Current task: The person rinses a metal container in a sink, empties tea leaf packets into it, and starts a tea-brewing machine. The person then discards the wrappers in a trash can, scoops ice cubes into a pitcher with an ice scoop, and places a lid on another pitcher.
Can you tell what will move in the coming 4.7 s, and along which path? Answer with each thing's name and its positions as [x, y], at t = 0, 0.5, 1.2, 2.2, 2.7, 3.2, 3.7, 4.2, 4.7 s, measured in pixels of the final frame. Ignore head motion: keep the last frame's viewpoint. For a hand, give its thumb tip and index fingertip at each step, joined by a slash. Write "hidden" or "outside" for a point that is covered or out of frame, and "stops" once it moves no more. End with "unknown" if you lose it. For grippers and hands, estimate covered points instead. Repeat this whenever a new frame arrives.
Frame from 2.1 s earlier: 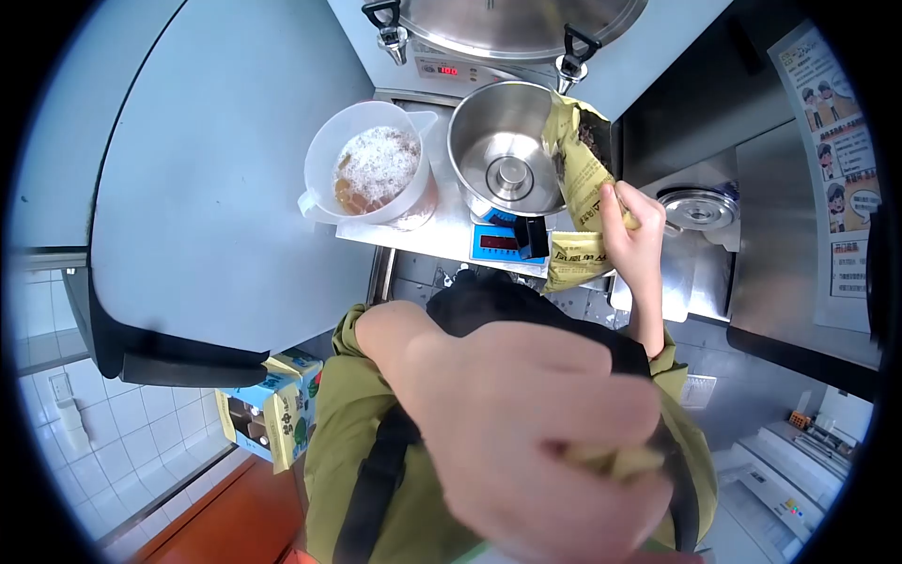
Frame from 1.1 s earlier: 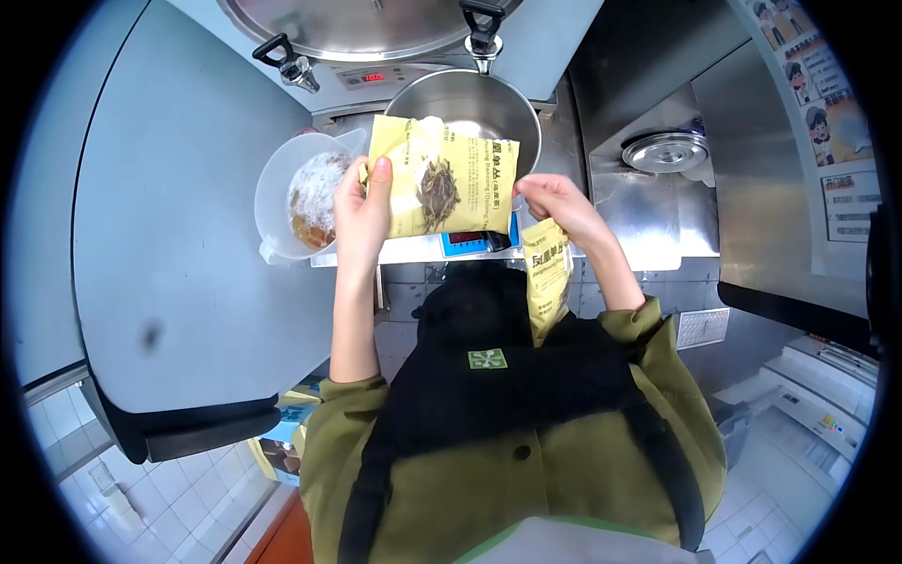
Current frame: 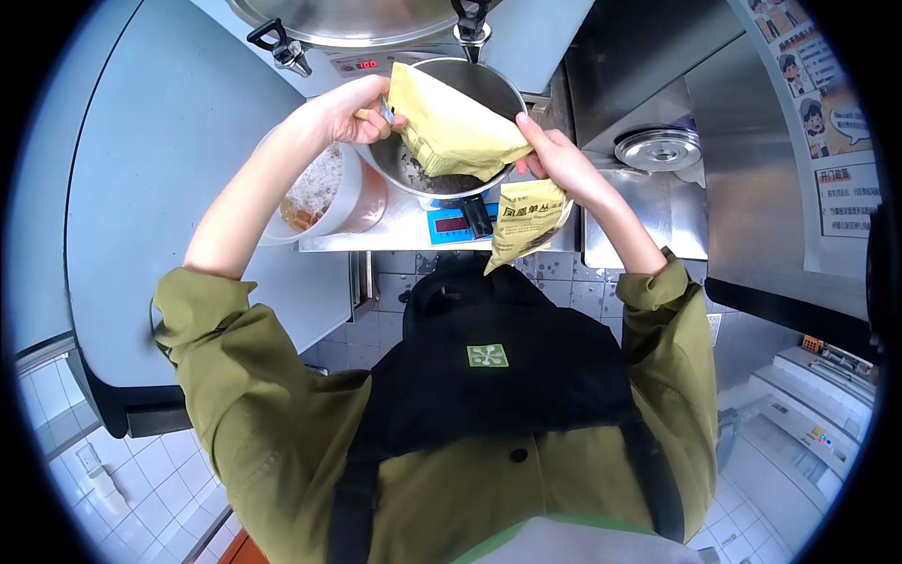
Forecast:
yellow tea packet: [454, 130] [459, 121] [455, 162] [691, 285] [683, 223] [695, 236] [691, 229] stops
yellow tea packet: [526, 221] [524, 231] [539, 264] [646, 402] [670, 410] [688, 395] [726, 354] [724, 351] [728, 370]
left hand: [403, 89]/[412, 108] [403, 72]/[418, 99] [383, 200]/[366, 149] [683, 271]/[678, 267] [683, 202]/[677, 186] [698, 232]/[714, 215] [722, 360]/[736, 344] [734, 365]/[759, 347] [728, 385]/[732, 381]
right hand: [520, 115]/[525, 167] [517, 137]/[516, 176] [560, 177]/[542, 179] [673, 393]/[669, 388] [690, 409]/[686, 404] [706, 391]/[702, 387] [753, 356]/[748, 350] [738, 335]/[729, 322] [741, 361]/[737, 350]

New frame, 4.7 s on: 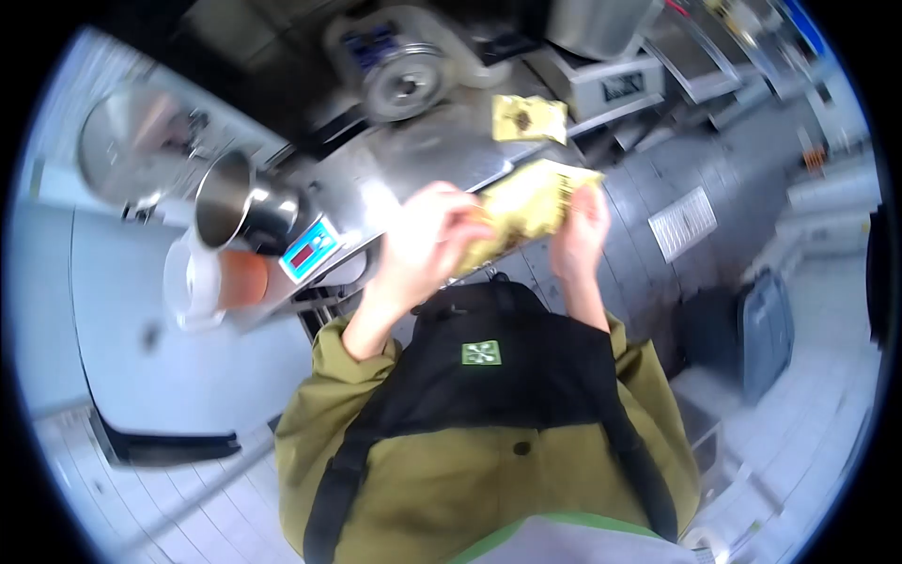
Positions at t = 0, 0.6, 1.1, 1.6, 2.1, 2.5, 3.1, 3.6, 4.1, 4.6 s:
yellow tea packet: [524, 209] [526, 207] [489, 198] [497, 186] [514, 227] [504, 214] [505, 241] [490, 251] [505, 221] [538, 249]
left hand: [490, 225]/[474, 214] [445, 226]/[433, 228] [453, 216]/[440, 202] [473, 221]/[452, 165] [515, 302]/[504, 192] [473, 252]/[472, 201] [498, 203]/[507, 195] [492, 206]/[503, 197] [499, 205]/[509, 198] [509, 207]/[524, 201]
right hand: [583, 187]/[566, 180] [614, 185]/[593, 173] [533, 162]/[514, 162] [559, 156]/[540, 154] [549, 167]/[534, 169] [550, 170]/[538, 169] [512, 206]/[510, 206] [503, 204]/[501, 212] [510, 219]/[511, 218] [521, 208]/[513, 218]

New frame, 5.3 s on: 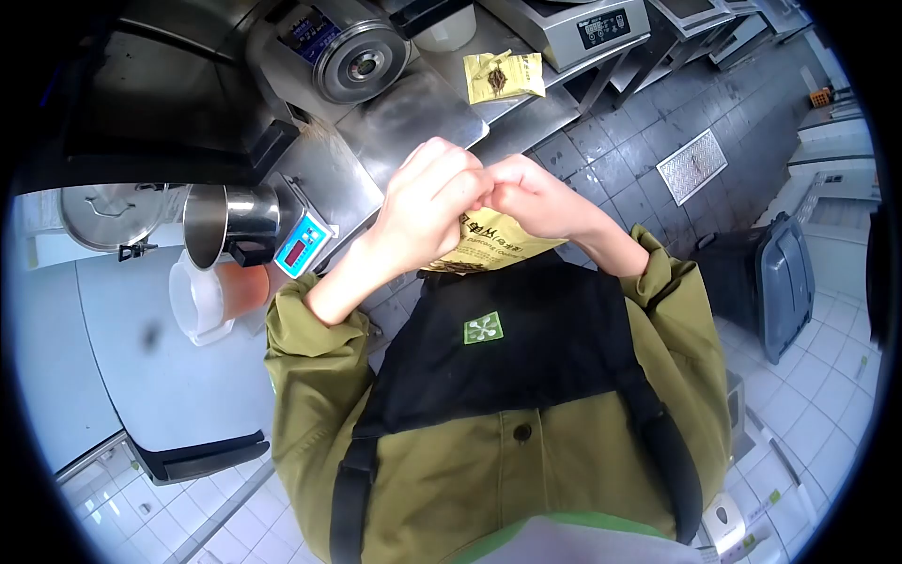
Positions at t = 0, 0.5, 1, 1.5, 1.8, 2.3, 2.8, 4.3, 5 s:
yellow tea packet: [489, 241] [489, 188] [378, 232] [260, 335] [208, 310] [169, 289] [184, 247] [179, 228] [180, 230]
left hand: [469, 195]/[478, 190] [478, 218]/[451, 135] [352, 215]/[336, 225] [178, 312]/[188, 313] [162, 321]/[164, 312] [148, 296]/[152, 302] [159, 236]/[158, 245] [166, 262]/[164, 265] [172, 268]/[173, 274]
right hand: [480, 194]/[464, 208] [505, 170]/[504, 189] [363, 232]/[370, 221] [280, 337]/[284, 330] [223, 318]/[228, 312] [190, 272]/[194, 270] [205, 270]/[202, 279] [198, 178]/[189, 184] [199, 179]/[196, 187]

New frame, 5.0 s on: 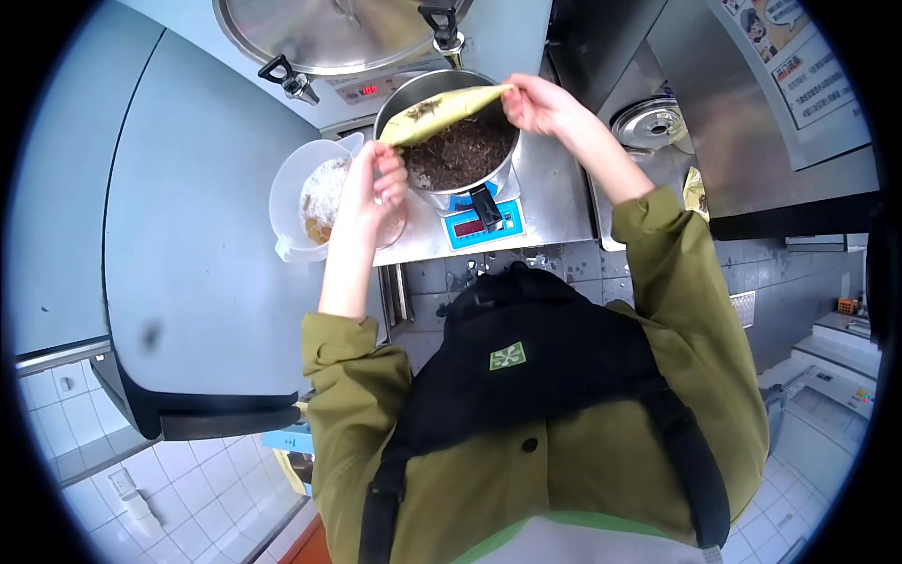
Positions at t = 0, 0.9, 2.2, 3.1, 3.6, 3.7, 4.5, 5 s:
yellow tea packet: [440, 113] [379, 221] [733, 277] [532, 243] [575, 210] [571, 203] [563, 249] [606, 306]
steel pot with black handle: [450, 138] [447, 134] [733, 370] [806, 171] [780, 141] stops
left hand: [387, 146]/[385, 155] [326, 239]/[308, 221] [664, 303]/[657, 298] [450, 314]/[456, 307] [509, 261]/[513, 267] [506, 258]/[510, 264] [544, 319]/[548, 317] [605, 373]/[605, 369]
right hand: [503, 85]/[499, 90] [482, 201]/[482, 200] [759, 450]/[750, 451] [871, 244]/[859, 255] unknown

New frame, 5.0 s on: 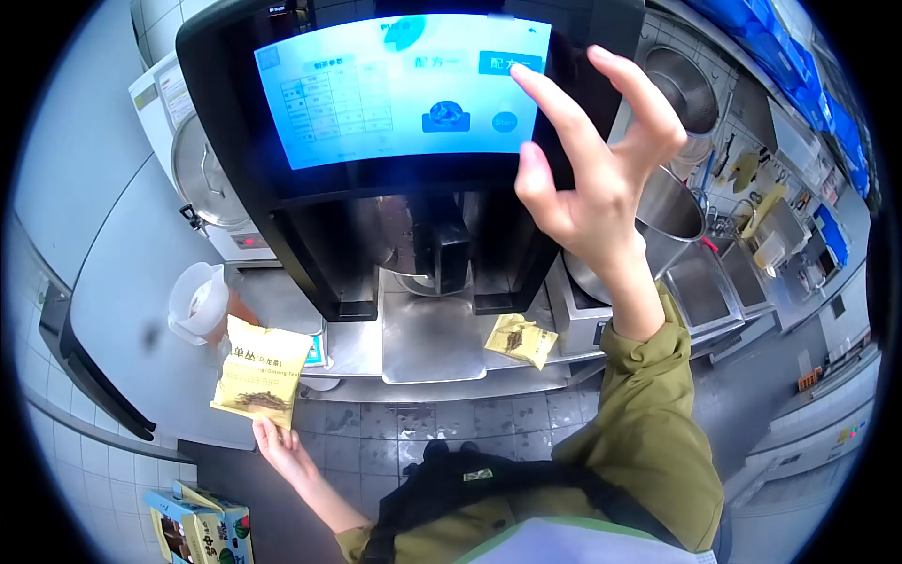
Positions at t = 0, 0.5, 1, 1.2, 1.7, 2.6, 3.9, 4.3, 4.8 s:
yellow tea packet: [262, 371] [263, 366] [264, 361] [255, 363] [250, 374] [253, 367] [266, 423] [271, 416] [350, 398]
white plastic pitcher: [442, 311] [442, 311] [442, 311] [442, 311] [542, 239] [513, 331] [439, 315] stops
right hand: [545, 156]/[535, 90] [549, 185]/[549, 109] [572, 235]/[575, 179] [640, 237]/[642, 219] [505, 250]/[498, 258] [566, 305]/[574, 326] [530, 329]/[537, 318] [537, 340]/[542, 341] [539, 356]/[543, 355]

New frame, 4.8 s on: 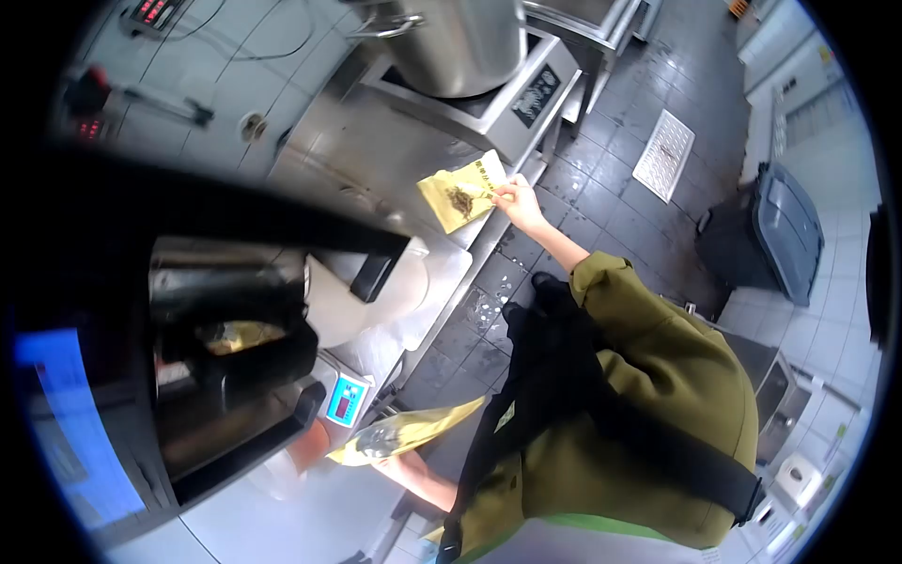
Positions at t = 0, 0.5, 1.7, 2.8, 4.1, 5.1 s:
yellow tea packet: [464, 193] [709, 168] [807, 278] [765, 254] hidden hidden
yellow tea packet: [402, 433] [645, 187] [791, 107] hidden hidden hidden
left hand: [391, 441]/[370, 430] [630, 177]/[613, 164] [783, 90]/[780, 91] [776, 184]/[772, 189] [713, 118]/[704, 123] [590, 352]/[588, 351]
right hand: [496, 199]/[498, 194] [738, 192]/[755, 178] [800, 275]/[799, 288] [758, 258]/[758, 264] [725, 232]/[719, 233] [637, 236]/[639, 242]

